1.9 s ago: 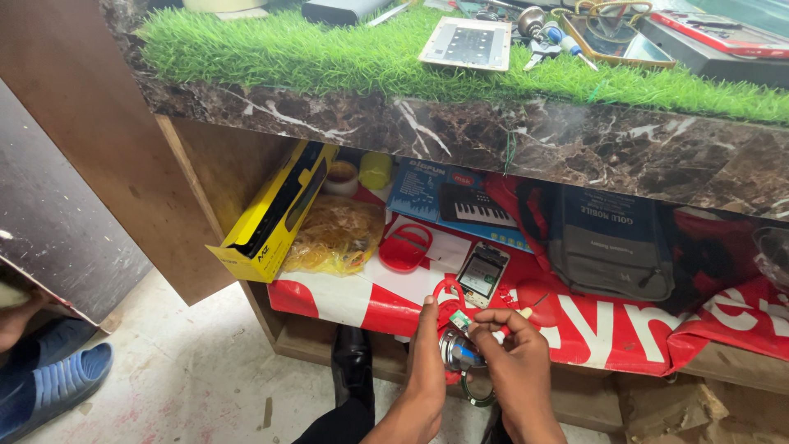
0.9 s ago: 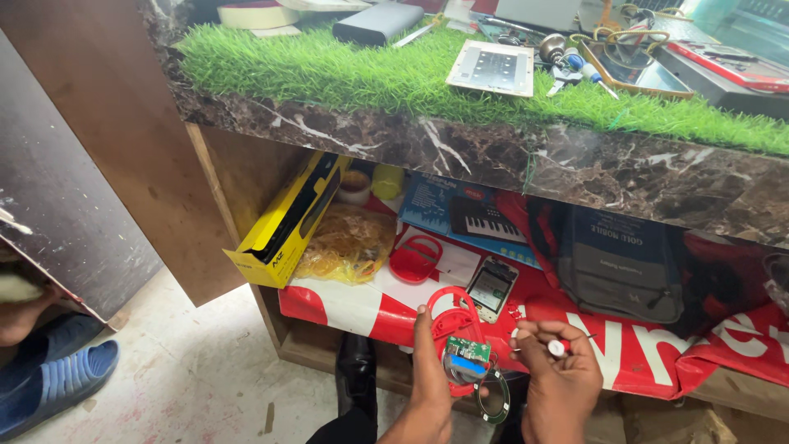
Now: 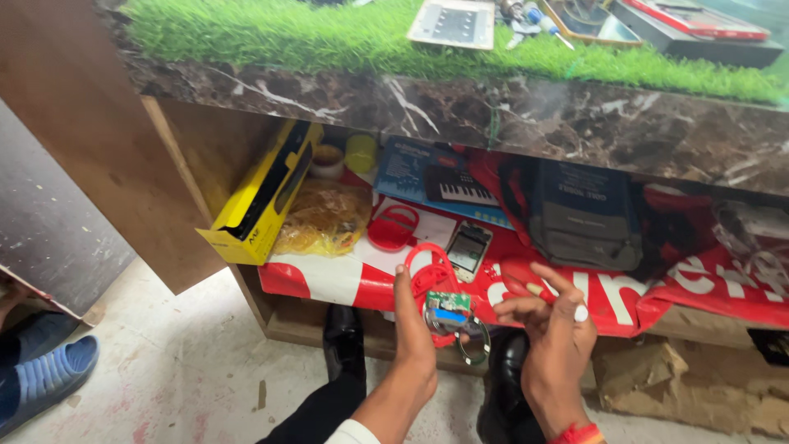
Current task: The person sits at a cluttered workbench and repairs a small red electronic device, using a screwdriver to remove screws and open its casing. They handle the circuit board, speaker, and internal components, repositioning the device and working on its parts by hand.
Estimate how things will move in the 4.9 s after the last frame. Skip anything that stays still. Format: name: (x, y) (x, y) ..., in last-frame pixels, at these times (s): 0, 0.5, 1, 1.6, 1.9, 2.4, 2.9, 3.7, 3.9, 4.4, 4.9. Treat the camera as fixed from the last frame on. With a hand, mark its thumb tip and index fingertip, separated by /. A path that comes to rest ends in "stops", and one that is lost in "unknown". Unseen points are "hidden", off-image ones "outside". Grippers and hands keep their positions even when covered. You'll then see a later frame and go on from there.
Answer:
small green circuit board: (449, 302) (444, 306) (445, 312) (445, 308) (447, 308) (452, 309) (452, 314) (465, 310) (467, 304) (470, 299) (471, 297)
small red and cream screwdriver: (561, 303) (541, 302) (539, 316) (519, 312) (505, 310) (519, 311) (501, 312) (513, 308) (518, 303) stops
left hand: (397, 268)/(447, 269) (393, 271)/(444, 274) (396, 275)/(449, 281) (394, 268)/(442, 275) (395, 267)/(440, 273) (403, 268)/(446, 280) (404, 271)/(448, 286) (413, 269)/(457, 289) (417, 272)/(458, 290) (427, 275)/(459, 279) (427, 281)/(450, 281)
right hand: (577, 291)/(533, 267) (563, 298)/(518, 276) (530, 284)/(522, 259) (471, 307)/(482, 288) (470, 327)/(470, 284) (485, 314)/(484, 280) (469, 332)/(465, 288) (471, 334)/(481, 281) (468, 328)/(485, 277) (469, 321)/(494, 274) (469, 318)/(495, 272)

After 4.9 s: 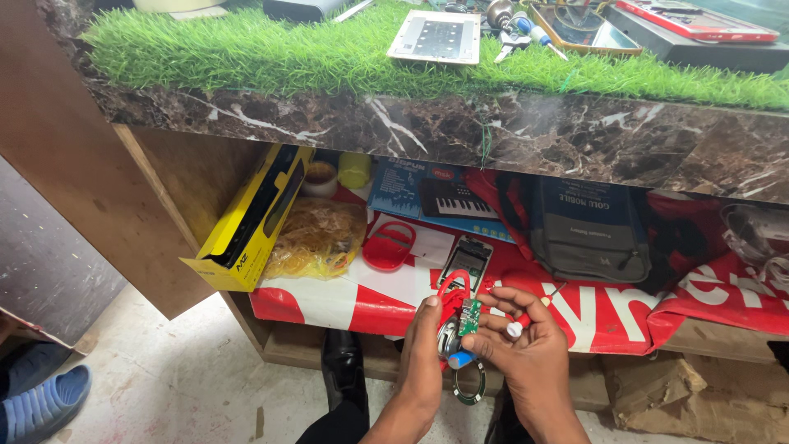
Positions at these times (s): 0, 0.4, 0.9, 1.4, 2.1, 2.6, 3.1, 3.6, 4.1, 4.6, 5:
opened red portable speaker: (450, 322) (452, 325) (448, 324) (450, 323) (455, 329) (458, 333) (460, 335) (461, 336) (465, 337) (449, 333) (448, 333)
left hand: (424, 301)/(448, 298) (431, 304)/(461, 301) (429, 308)/(455, 291) (433, 309)/(455, 292) (441, 309)/(463, 298) (445, 309)/(465, 305) (448, 309)/(462, 310) (451, 311)/(460, 310) (453, 313)/(463, 309) (431, 306)/(452, 308) (421, 304)/(460, 310)
right hand: (469, 339)/(494, 289) (469, 339)/(496, 291) (473, 338)/(492, 289) (476, 336)/(495, 289) (469, 336)/(496, 295) (470, 330)/(491, 300) (470, 331)/(489, 304) (468, 335)/(489, 306) (468, 336)/(490, 307) (459, 338)/(482, 305) (463, 335)/(483, 304)

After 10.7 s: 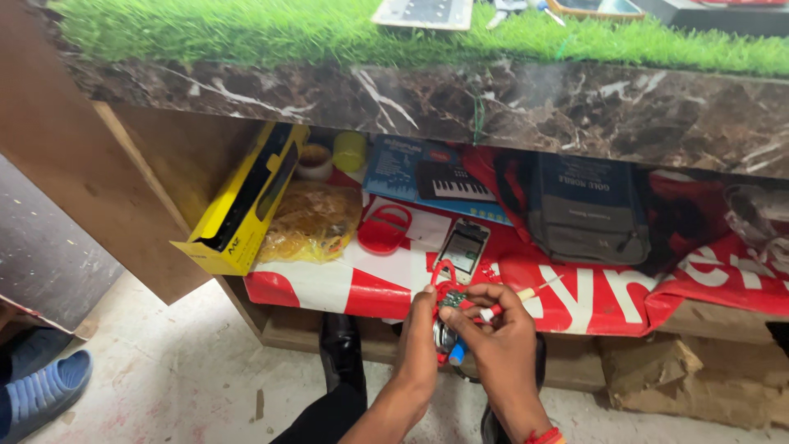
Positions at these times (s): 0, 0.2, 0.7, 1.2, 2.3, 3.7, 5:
small green circuit board: (452, 301) (450, 301) (450, 300) (458, 291) (464, 290) (460, 293) (448, 297)
small red and cream screwdriver: (499, 308) (497, 308) (498, 307) (500, 305) (502, 306) (502, 306) (482, 311)
left hand: (421, 289)/(442, 292) (422, 290)/(450, 296) (415, 289)/(448, 295) (405, 289)/(426, 287) (411, 288)/(439, 282) (411, 287)/(437, 285) (403, 288)/(437, 296)
right hand: (445, 313)/(466, 290) (446, 313)/(466, 293) (444, 313)/(464, 291) (464, 304)/(468, 287) (475, 302)/(476, 284) (470, 304)/(475, 286) (456, 302)/(453, 292)

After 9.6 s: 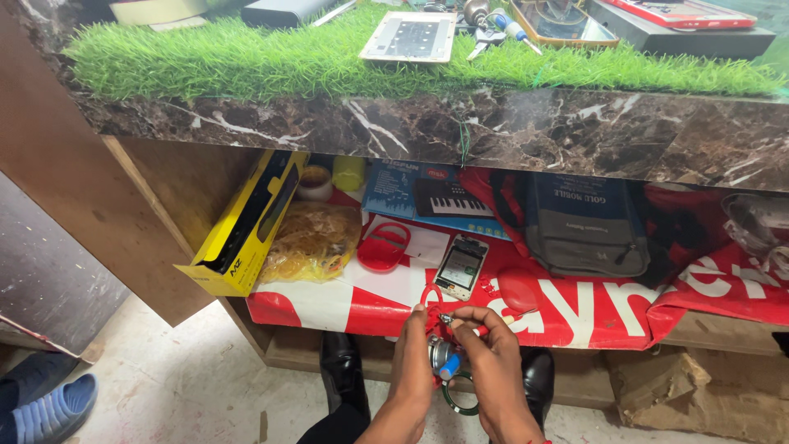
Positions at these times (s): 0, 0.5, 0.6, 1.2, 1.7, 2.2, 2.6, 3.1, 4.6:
opened red portable speaker: (435, 342) (435, 341) (436, 340) (435, 341) (441, 342) (440, 342) (438, 343) (438, 342) (424, 325)
left hand: (414, 309)/(440, 317) (415, 310)/(439, 320) (414, 310)/(438, 318) (414, 308)/(440, 318) (417, 310)/(431, 315) (419, 313)/(441, 323) (415, 313)/(438, 320) (415, 309)/(437, 315) (395, 300)/(428, 301)

